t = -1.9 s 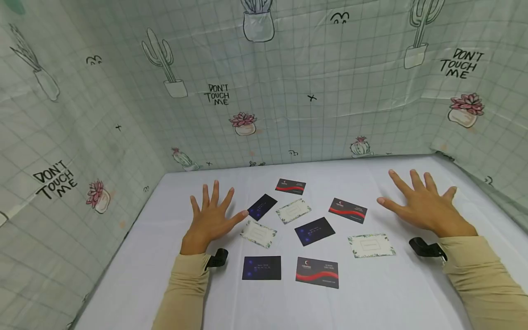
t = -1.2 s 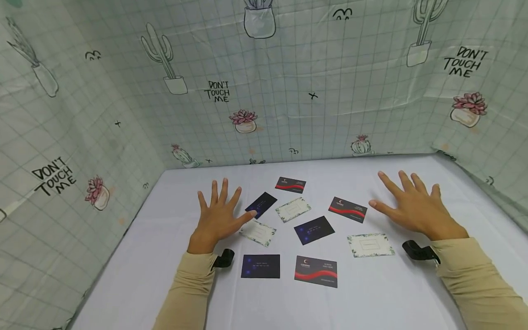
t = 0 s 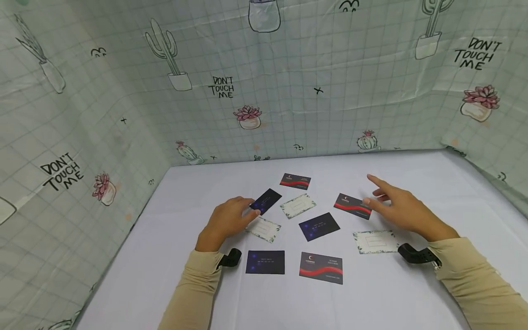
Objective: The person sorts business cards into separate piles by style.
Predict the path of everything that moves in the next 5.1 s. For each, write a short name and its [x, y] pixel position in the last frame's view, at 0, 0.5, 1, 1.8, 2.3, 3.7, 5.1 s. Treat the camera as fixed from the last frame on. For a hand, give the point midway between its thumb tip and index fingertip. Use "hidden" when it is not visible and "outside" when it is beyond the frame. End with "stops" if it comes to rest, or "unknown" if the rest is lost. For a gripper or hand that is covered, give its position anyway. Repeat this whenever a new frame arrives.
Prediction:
white floral-border business card: [264, 229] [264, 229] [264, 229] [264, 229] [261, 228] [260, 226] [250, 227]
left hand: [258, 206] [255, 211] [253, 214] [255, 219] [257, 219] [253, 221] [242, 223]
right hand: [365, 187] [356, 195] [330, 201] [293, 209] [281, 216] [275, 222] [264, 223]

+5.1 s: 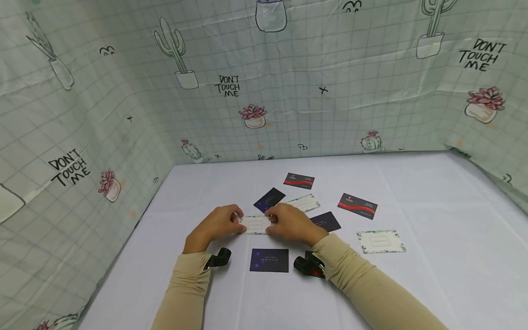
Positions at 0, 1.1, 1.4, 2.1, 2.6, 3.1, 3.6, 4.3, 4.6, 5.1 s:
white floral-border business card: [256, 225] [265, 231] stops
left hand: [246, 222] [253, 214] [261, 214] [286, 208] [296, 203] [294, 205] [293, 208] [294, 208] [294, 207] [295, 204]
right hand: [268, 222] [288, 209] [304, 200] [320, 195] [322, 197] [317, 197] [316, 200] [315, 198] stops

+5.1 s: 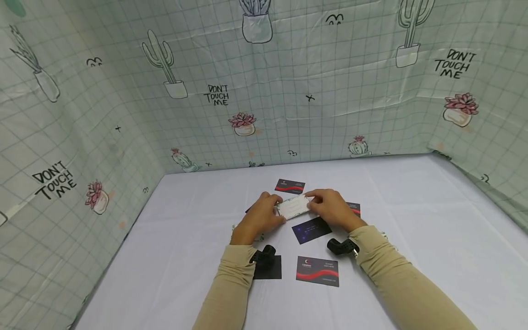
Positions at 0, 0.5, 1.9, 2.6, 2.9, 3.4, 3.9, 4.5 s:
white floral-border business card: [294, 206] [293, 204] [284, 205] [275, 210] [272, 212] [266, 215] [260, 218] [253, 224]
left hand: [286, 209] [286, 206] [276, 206] [267, 210] [264, 212] [259, 215] [253, 217] [246, 223]
right hand: [308, 199] [307, 198] [299, 199] [291, 204] [288, 207] [283, 210] [278, 214] [272, 219]

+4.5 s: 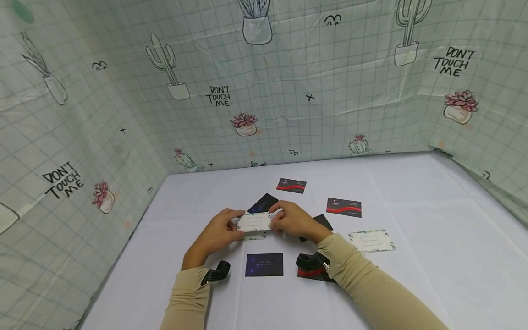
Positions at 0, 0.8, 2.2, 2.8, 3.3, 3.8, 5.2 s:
left hand: [247, 221] [241, 226] [243, 229] [242, 227] [247, 216] [281, 222] [341, 239]
right hand: [273, 217] [267, 223] [268, 223] [266, 223] [274, 222] [303, 220] [360, 220]

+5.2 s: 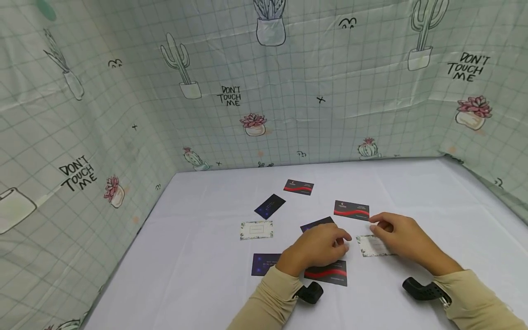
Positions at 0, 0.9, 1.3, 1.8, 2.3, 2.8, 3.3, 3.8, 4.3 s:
white floral-border business card: [374, 246] [379, 244] [377, 244] [375, 243] [372, 239] [367, 233] [364, 230] [355, 230] [337, 227]
left hand: [349, 242] [360, 245] [362, 243] [359, 240] [357, 235] [354, 227] [351, 225] [342, 225] [324, 223]
right hand: [369, 223] [383, 239] [385, 243] [382, 240] [379, 237] [376, 228] [372, 225] [363, 227] [344, 226]

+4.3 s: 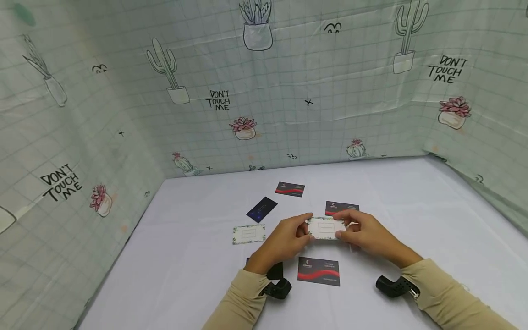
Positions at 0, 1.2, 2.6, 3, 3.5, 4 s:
white floral-border business card: [327, 228] [297, 216] [268, 218] [260, 222] [253, 226] [250, 228]
left hand: [315, 224] [286, 215] [257, 217] [249, 221] [244, 225] [241, 228]
right hand: [335, 227] [308, 212] [283, 210] [277, 215] [269, 218] [266, 221]

